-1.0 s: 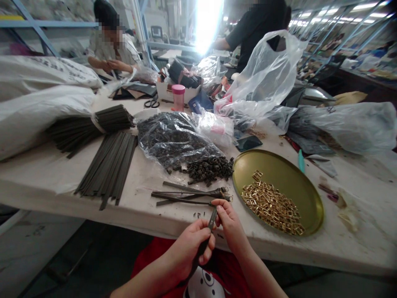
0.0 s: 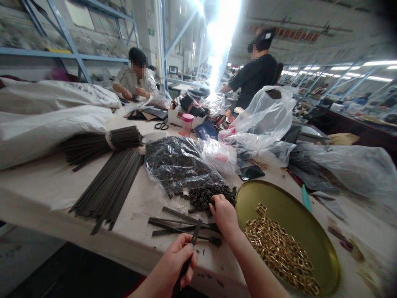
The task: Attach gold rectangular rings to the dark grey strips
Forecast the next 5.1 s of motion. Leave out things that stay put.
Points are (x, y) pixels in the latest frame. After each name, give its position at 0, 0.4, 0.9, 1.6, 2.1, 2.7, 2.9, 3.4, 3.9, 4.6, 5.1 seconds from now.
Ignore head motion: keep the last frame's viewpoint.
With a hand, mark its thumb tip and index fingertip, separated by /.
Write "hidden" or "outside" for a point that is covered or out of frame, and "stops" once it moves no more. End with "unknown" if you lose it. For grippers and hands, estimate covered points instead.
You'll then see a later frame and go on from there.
dark grey strip: (194, 240) (207, 239) (210, 249) (214, 250) (216, 245) (219, 243) (212, 250) (207, 245) (208, 247) (210, 253) (206, 246)
small dark keeper loop: (213, 201) (218, 222) (222, 237) (211, 251) (214, 248) hidden hidden hidden hidden hidden hidden
gold rectangular ring: hidden hidden hidden hidden (252, 220) (237, 247) (224, 263) (218, 256) (217, 248) (222, 260) (216, 260)
left hand: (195, 244)/(197, 246) (208, 242)/(205, 253) (207, 254)/(204, 263) (215, 253)/(213, 253) (219, 246)/(212, 263) (230, 255)/(223, 256) (223, 257)/(217, 261) (219, 250)/(213, 256) (216, 251)/(213, 257) (223, 260)/(219, 274) (217, 251)/(212, 269)
right hand: (212, 204)/(211, 202) (223, 219)/(222, 221) (225, 244)/(225, 246) (207, 263)/(203, 253) (253, 221)/(254, 222) (240, 247)/(240, 246) (225, 263)/(223, 254) (219, 255)/(217, 248) (222, 252)/(218, 253) (226, 257)/(227, 255) (217, 262)/(218, 263)

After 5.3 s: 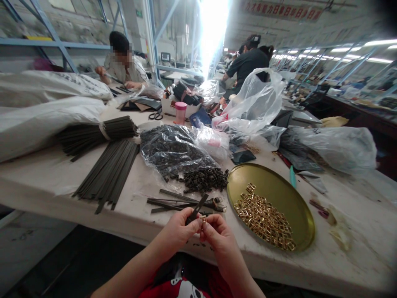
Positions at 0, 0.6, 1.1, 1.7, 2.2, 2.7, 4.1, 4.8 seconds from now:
dark grey strip: (194, 215) (195, 212) (201, 222) (202, 220) (203, 222) (204, 226) (199, 236) (194, 235)
gold rectangular ring: (204, 220) (209, 215) (201, 226) (201, 225) (202, 226) (204, 230) (202, 236) (200, 229)
left hand: (205, 220)/(203, 224) (196, 216)/(198, 224) (200, 223)/(204, 226) (201, 224)/(202, 231) (202, 229)/(204, 234) (205, 231)/(199, 239) (199, 238)/(196, 245) (198, 243)/(201, 243)
right hand: (204, 222)/(204, 225) (211, 217)/(210, 208) (207, 222)/(201, 218) (205, 223)/(202, 221) (206, 223)/(205, 222) (211, 232)/(212, 229) (205, 237)/(206, 238) (206, 238)/(198, 231)

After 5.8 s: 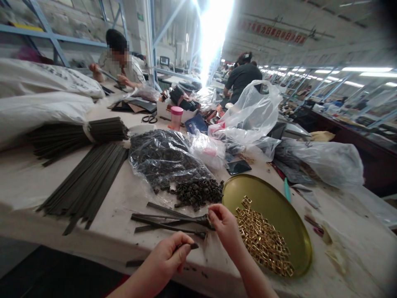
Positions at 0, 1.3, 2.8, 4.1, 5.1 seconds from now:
dark grey strip: (180, 248) (177, 273) (183, 297) outside (196, 277)
gold rectangular ring: hidden hidden (195, 273) (209, 283) (203, 264)
left hand: (191, 247)/(192, 250) (190, 250)/(194, 253) (189, 288)/(199, 249) (194, 292)/(192, 286) (198, 268)/(199, 252)
right hand: (208, 212)/(206, 214) (199, 251)/(201, 255) (199, 258)/(196, 258) (201, 268)/(201, 276) (204, 261)/(195, 246)

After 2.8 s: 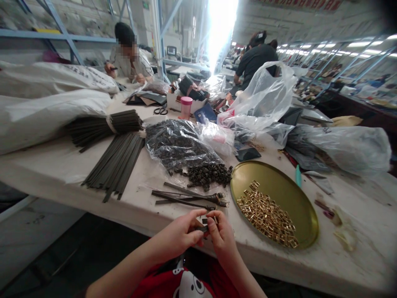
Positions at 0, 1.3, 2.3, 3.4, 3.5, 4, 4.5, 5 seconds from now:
dark grey strip: (198, 228) (203, 236) (208, 219) (185, 204) (184, 203) (184, 203) (184, 203) hidden
gold rectangular ring: (207, 222) (218, 231) (213, 218) (216, 202) (217, 201) (217, 201) hidden hidden
dark grey strip: hidden hidden hidden (127, 156) (129, 157) (202, 229) (201, 227) (204, 222)
left hand: (202, 236)/(209, 214) (205, 240)/(204, 239) (208, 226)/(209, 216) (130, 164)/(128, 159) (130, 167)/(130, 159) (194, 238)/(199, 234) (204, 230)/(201, 231) (206, 225)/(206, 225)
right hand: (209, 219)/(206, 220) (211, 227)/(211, 233) (214, 222)/(206, 212) unknown

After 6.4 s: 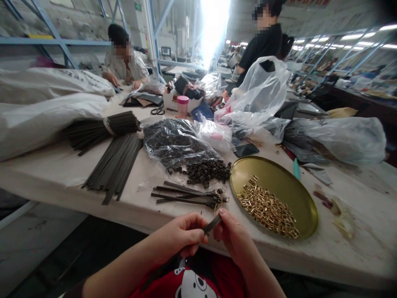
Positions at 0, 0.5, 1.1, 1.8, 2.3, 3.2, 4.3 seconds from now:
dark grey strip: (210, 227) (205, 217) (204, 230) (192, 200) (199, 197) (203, 216) (205, 221)
small dark keeper loop: hidden hidden hidden (226, 181) (219, 183) (208, 216) (202, 224)
left hand: (207, 235)/(207, 233) (208, 220)/(208, 219) (203, 235)/(210, 233) (193, 206)/(191, 209) (198, 200)/(195, 207) (199, 221)/(197, 232) (198, 230)/(197, 242)
right hand: (220, 211)/(220, 227) (213, 213)/(208, 216) (212, 225)/(209, 242) (225, 182)/(224, 185) (220, 184)/(221, 187) (209, 217)/(211, 221) (204, 227)/(203, 220)

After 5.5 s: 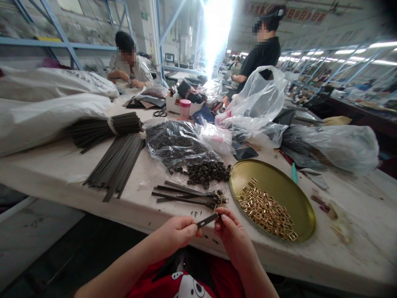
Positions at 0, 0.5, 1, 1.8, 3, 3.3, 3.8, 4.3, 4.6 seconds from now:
dark grey strip: (205, 222) (207, 225) (208, 230) (207, 230) (211, 220) (213, 233) (204, 209) (207, 207) (207, 204)
small dark keeper loop: (219, 216) (220, 218) (217, 225) hidden (205, 223) (205, 234) (199, 212) (202, 210) hidden
gold rectangular ring: hidden hidden hidden hidden hidden hidden hidden (248, 181) (217, 204)
left hand: (200, 227)/(200, 239) (202, 231)/(201, 241) (203, 233)/(201, 246) (205, 233)/(202, 246) (208, 226)/(202, 238) (207, 233)/(208, 231) (201, 213)/(198, 224) (203, 211)/(197, 220) (212, 210)/(211, 213)
right hand: (223, 215)/(219, 211) (222, 218)/(216, 213) (217, 225)/(212, 222) (205, 234)/(202, 230) (215, 219)/(208, 224) (206, 233)/(210, 235) (227, 207)/(222, 211) (248, 183)/(250, 185) (219, 203)/(221, 210)

